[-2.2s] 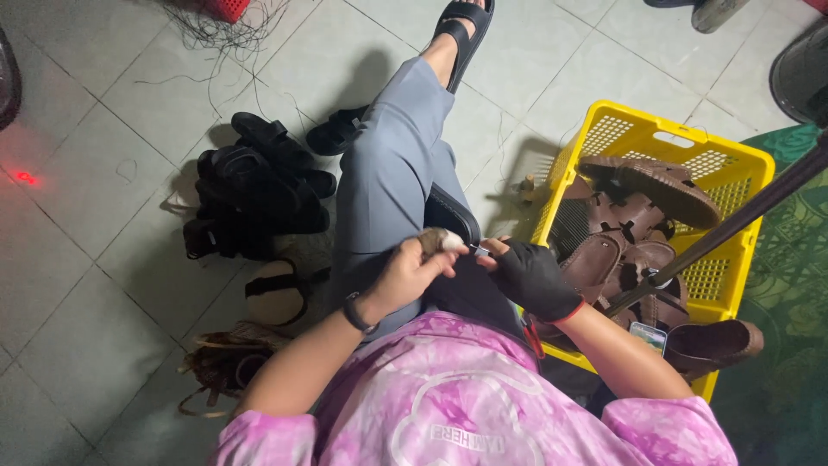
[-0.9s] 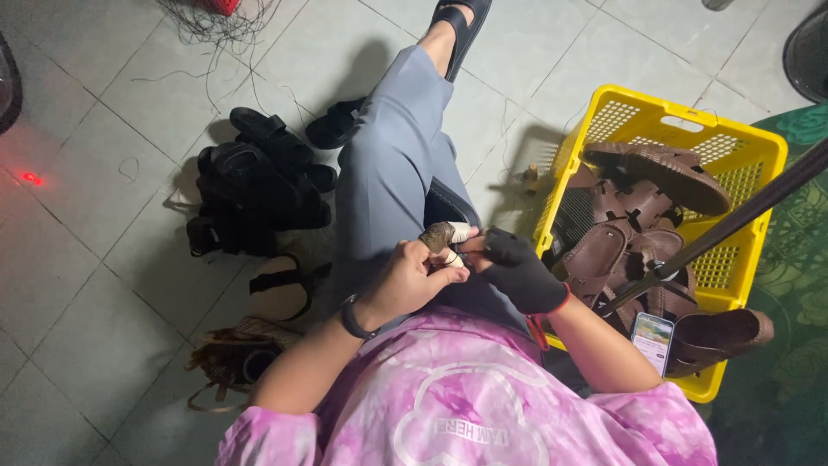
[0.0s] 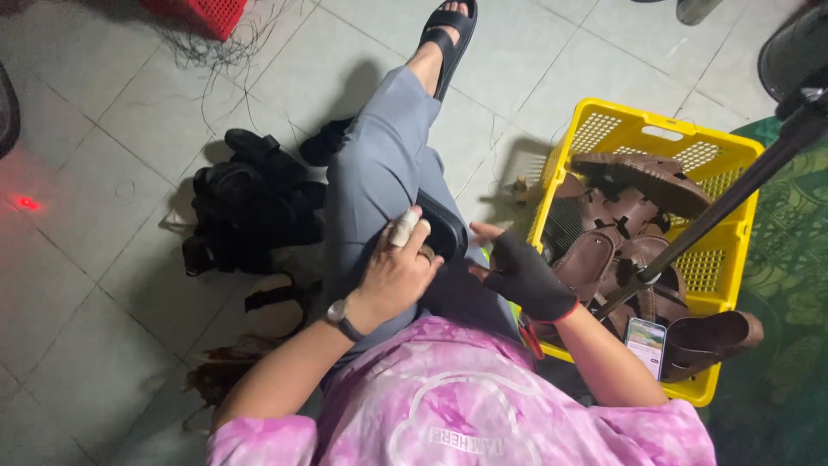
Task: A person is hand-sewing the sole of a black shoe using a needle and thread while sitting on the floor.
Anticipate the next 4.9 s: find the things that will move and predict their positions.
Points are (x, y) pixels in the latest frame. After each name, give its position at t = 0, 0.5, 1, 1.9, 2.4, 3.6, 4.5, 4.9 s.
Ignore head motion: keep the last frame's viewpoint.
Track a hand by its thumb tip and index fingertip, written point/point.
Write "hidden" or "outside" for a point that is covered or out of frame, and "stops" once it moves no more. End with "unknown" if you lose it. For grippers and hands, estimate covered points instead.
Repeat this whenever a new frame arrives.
black leather slide sandal: (441, 225) (438, 222) (439, 218) (441, 218) (432, 220) (432, 226) (424, 224) (428, 230)
sewing awl needle: (469, 253) (475, 249) (468, 258) (469, 243) (453, 254) (459, 258) (443, 265) (450, 264)
left hand: (445, 257)/(424, 253) (452, 251)/(439, 242) (462, 268)/(446, 243) (462, 257)/(433, 237) (444, 257)/(431, 238) (442, 267)/(438, 251) (433, 283)/(431, 257) (434, 261)/(415, 258)
right hand: (468, 278)/(474, 225) (471, 253)/(470, 245) (466, 262)/(466, 249) (496, 264)/(490, 252) (480, 265)/(451, 245) (482, 282)/(473, 265) (450, 273)/(442, 266) (488, 310)/(494, 312)

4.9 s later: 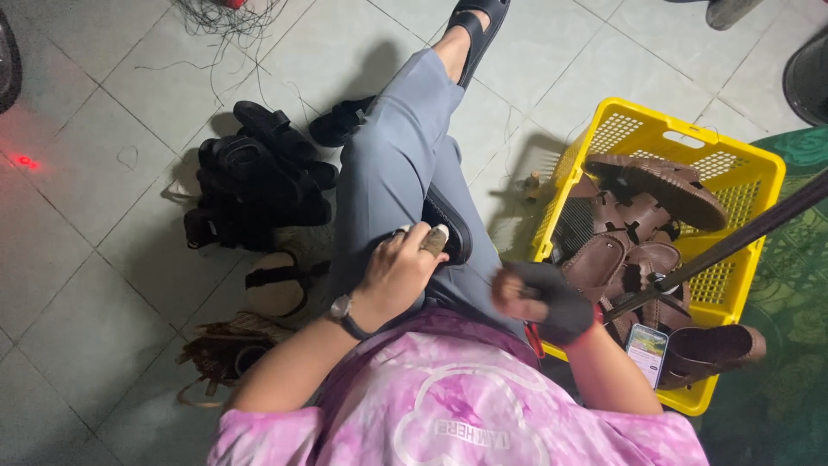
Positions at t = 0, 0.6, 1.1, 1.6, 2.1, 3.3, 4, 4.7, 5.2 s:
sewing awl needle: (465, 260) (474, 260) (481, 260) (473, 249) hidden (476, 243) (467, 247) stops
left hand: (449, 256)/(429, 251) (412, 208)/(404, 196) (451, 235)/(459, 244) (456, 259)/(431, 243) (437, 216)/(420, 219) (468, 258)/(448, 232) (452, 248)/(445, 232) (453, 266)/(444, 242) (449, 256)/(445, 234)
right hand: (504, 311)/(509, 313) (533, 264)/(541, 232) (480, 265)/(479, 255) (472, 252)/(467, 248) (498, 287)/(484, 260) (516, 273)/(477, 238) (482, 260)/(465, 231) (487, 261)/(469, 238) (491, 265)/(493, 261)

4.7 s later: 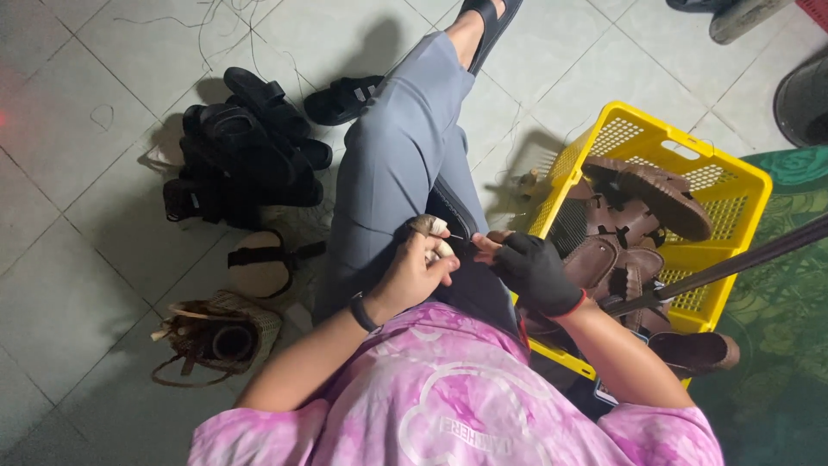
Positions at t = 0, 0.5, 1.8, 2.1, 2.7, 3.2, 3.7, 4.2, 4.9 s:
black leather slide sandal: (450, 216) (454, 221) (456, 219) (457, 214) (457, 214) (453, 211) (459, 216) (496, 197) (461, 201)
sewing awl needle: (468, 241) (472, 241) hidden (610, 175) hidden hidden hidden hidden hidden
black sewing thread: hidden hidden (471, 241) (504, 222) hidden hidden hidden hidden hidden
left hand: (454, 262)/(447, 237) (451, 251)/(448, 229) (446, 251)/(425, 241) (330, 159)/(307, 179) (435, 214)/(453, 227) (456, 251)/(440, 227) (436, 239)/(424, 233) (419, 242)/(375, 183) (346, 179)/(340, 184)
right hand: (490, 260)/(475, 236) (496, 264)/(498, 260) (499, 249)/(501, 254) (659, 150)/(632, 161) (482, 249)/(480, 223) (474, 248)/(466, 221) (455, 245)/(462, 206) (550, 233)/(546, 197) (537, 212)/(519, 184)

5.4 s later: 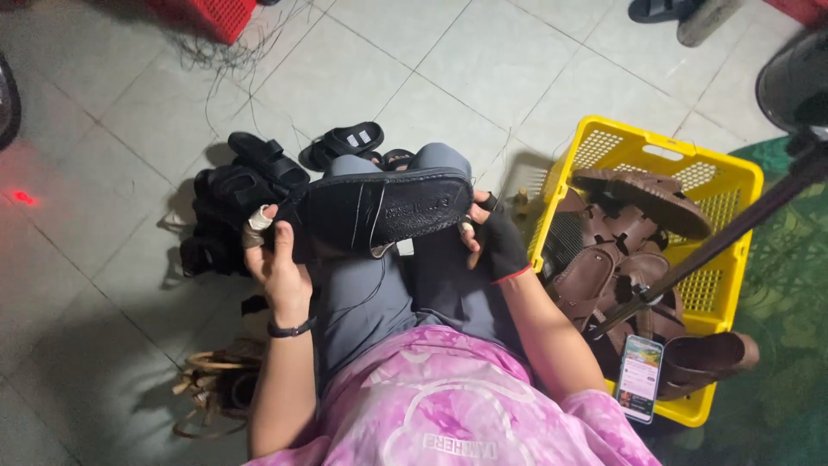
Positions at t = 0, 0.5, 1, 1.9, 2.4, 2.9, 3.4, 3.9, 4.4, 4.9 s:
black leather slide sandal: (382, 210) (314, 230) (315, 232) (317, 242) (318, 240) (319, 228) (386, 231) (414, 221) (399, 220) (398, 220)
sewing awl needle: (492, 203) (454, 212) (453, 214) (453, 215) (455, 216) (453, 217) (454, 229) (454, 241) (455, 252) (448, 292)
black sewing thread: hidden (360, 289) (360, 289) (360, 289) (360, 289) (360, 289) (360, 289) (360, 289) (360, 289) (357, 255)
left hand: (282, 224)/(270, 213) (216, 232)/(205, 225) (218, 229)/(210, 227) (230, 237)/(225, 232) (225, 234)/(217, 224) (250, 230)/(223, 213) (308, 203)/(291, 177) (440, 280)/(422, 238) (437, 280)/(424, 258) (453, 285)/(449, 284)
right hand: (470, 207)/(464, 193) (429, 224)/(424, 211) (428, 225)/(421, 217) (430, 231)/(423, 221) (435, 232)/(426, 217) (441, 231)/(428, 204) (472, 255)/(462, 220) (445, 252)/(456, 216) (435, 284)/(445, 232) (448, 310)/(442, 306)

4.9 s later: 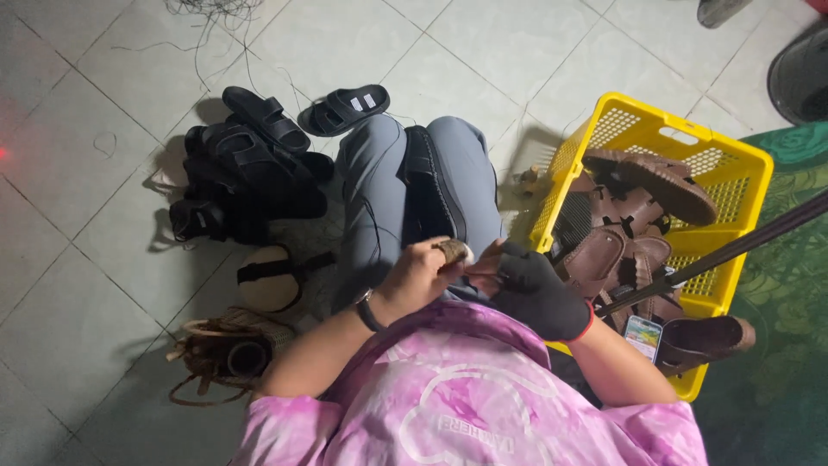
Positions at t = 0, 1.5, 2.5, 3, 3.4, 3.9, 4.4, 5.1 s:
sewing awl needle: (474, 271) (468, 260) (458, 256) (468, 264) (459, 259) (507, 277) (450, 283) hidden
black sewing thread: (373, 227) (368, 228) (368, 228) (375, 229) (373, 224) (376, 229) (377, 226) (374, 249)
left hand: (474, 262)/(469, 261) (466, 274)/(447, 248) (464, 266)/(446, 245) (460, 289)/(448, 261) (441, 264)/(437, 248) (478, 268)/(470, 251) (442, 293)/(441, 243) (314, 206)/(290, 188)
right hand: (473, 288)/(466, 284) (498, 277)/(481, 262) (468, 290)/(459, 245) (474, 283)/(475, 258) (471, 282)/(468, 251) (512, 298)/(505, 278) (455, 289)/(447, 284) (670, 266)/(671, 259)

